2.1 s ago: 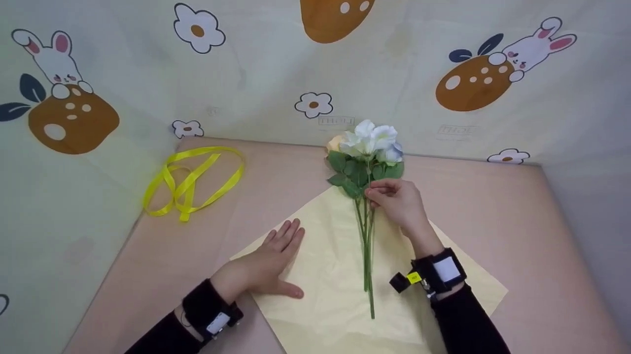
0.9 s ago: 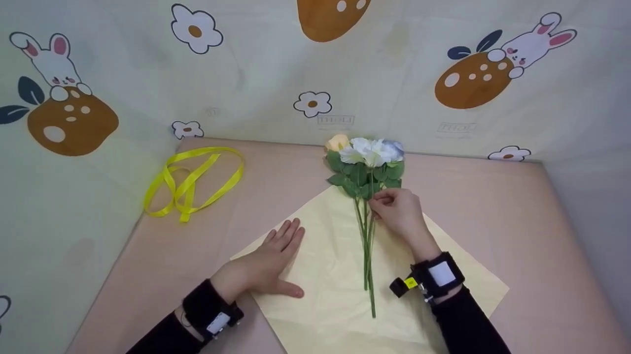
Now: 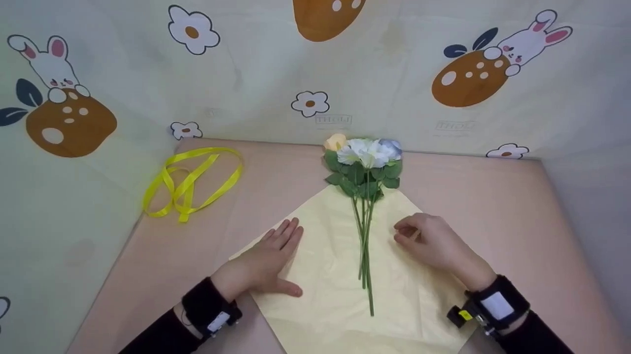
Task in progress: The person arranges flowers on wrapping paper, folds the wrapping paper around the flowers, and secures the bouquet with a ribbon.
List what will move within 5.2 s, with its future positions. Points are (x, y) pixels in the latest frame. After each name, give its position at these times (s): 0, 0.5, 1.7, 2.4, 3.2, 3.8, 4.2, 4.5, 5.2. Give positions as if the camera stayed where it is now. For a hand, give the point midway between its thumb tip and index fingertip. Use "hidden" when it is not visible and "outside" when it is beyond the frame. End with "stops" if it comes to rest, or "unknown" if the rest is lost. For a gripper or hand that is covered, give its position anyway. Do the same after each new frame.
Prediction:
left hand: (297, 262) (304, 278) (291, 309) (308, 299) (350, 300) (344, 302) (310, 296) (287, 292) (285, 291)
right hand: (391, 237) (422, 286) (429, 329) (405, 317) (366, 304) (388, 306) (422, 313) (436, 314) (433, 312)

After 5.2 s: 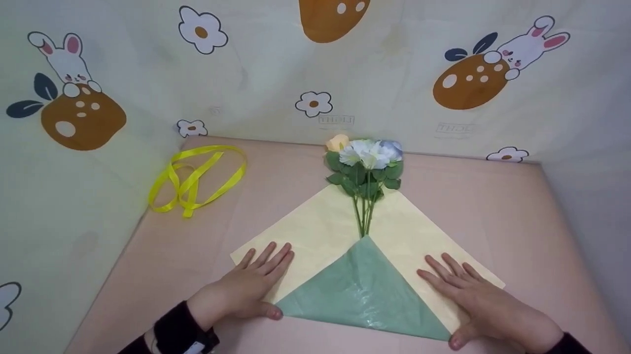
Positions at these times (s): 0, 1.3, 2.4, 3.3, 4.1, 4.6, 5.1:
cream and green wrapping paper: (366, 263) (365, 263) (370, 261) (389, 256) stops
left hand: (285, 286) (294, 309) (308, 284) (360, 261) (388, 261) (385, 261) (351, 239)
right hand: (431, 311) (358, 325) (357, 327) (367, 330) (373, 343) (372, 328) (375, 325)

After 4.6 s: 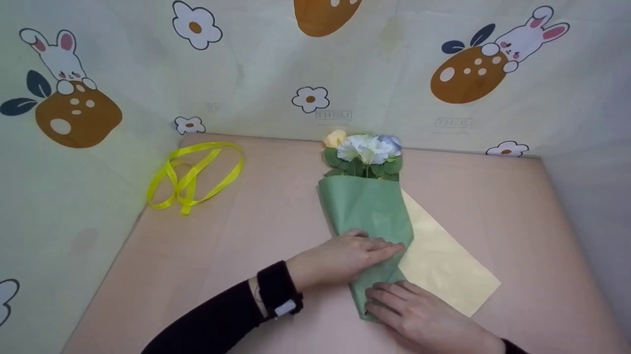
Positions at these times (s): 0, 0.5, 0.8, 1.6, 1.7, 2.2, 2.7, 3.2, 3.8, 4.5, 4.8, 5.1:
left hand: (382, 257) (348, 235) (356, 245) (363, 249) unknown
right hand: (369, 324) (372, 320) (375, 320) (395, 335) (395, 336) (399, 335) (389, 338) (380, 332) (368, 324) (365, 323) (357, 317) (354, 319)

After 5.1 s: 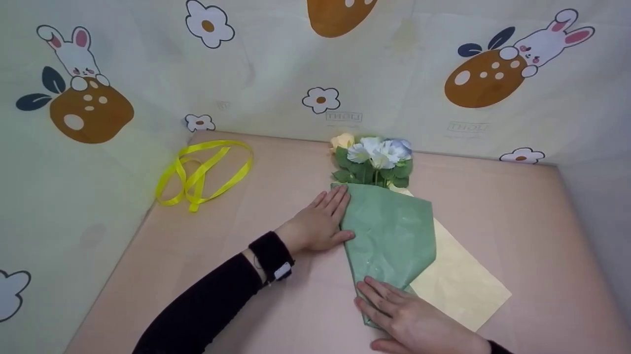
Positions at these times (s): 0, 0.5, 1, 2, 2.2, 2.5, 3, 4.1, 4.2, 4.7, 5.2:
left hand: (348, 216) (347, 216) (351, 232) (356, 240) (348, 231) (341, 212) (357, 246) (356, 257) (357, 257) unknown
right hand: (359, 324) (360, 324) (359, 326) (363, 341) (362, 342) (363, 342) (363, 341) (392, 253) (395, 253) (409, 252) (466, 268)

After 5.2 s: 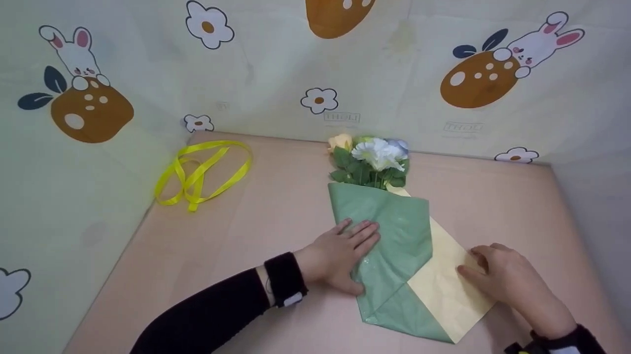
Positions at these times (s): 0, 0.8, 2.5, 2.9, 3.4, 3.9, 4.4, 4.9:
cream and green wrapping paper: (400, 258) (399, 258) (398, 250) (387, 244) (373, 244) (359, 245) (355, 247) (353, 247)
left hand: (369, 264) (369, 265) (384, 280) (377, 268) (365, 262) (315, 207) (304, 226) (293, 238)
right hand: (462, 266) (453, 273) (434, 300) (414, 272) (383, 257) (364, 256) (360, 259) (356, 261)

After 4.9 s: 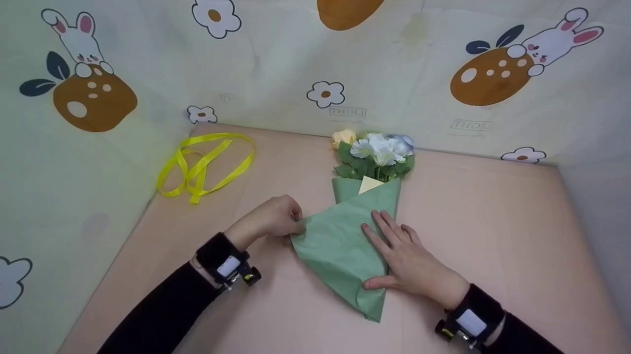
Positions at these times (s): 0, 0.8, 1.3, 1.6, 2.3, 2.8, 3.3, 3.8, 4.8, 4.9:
cream and green wrapping paper: (357, 244) (357, 246) (358, 246) (358, 247) (368, 245) (400, 250) (404, 258) stops
left hand: (297, 233) (304, 232) (353, 274) (360, 273) (354, 258) (379, 241) (384, 284) (376, 290) (367, 306) (368, 304)
right hand: (359, 257) (362, 264) (363, 269) (369, 270) (386, 259) (455, 211) (456, 245) (458, 254) (451, 236) (430, 234)

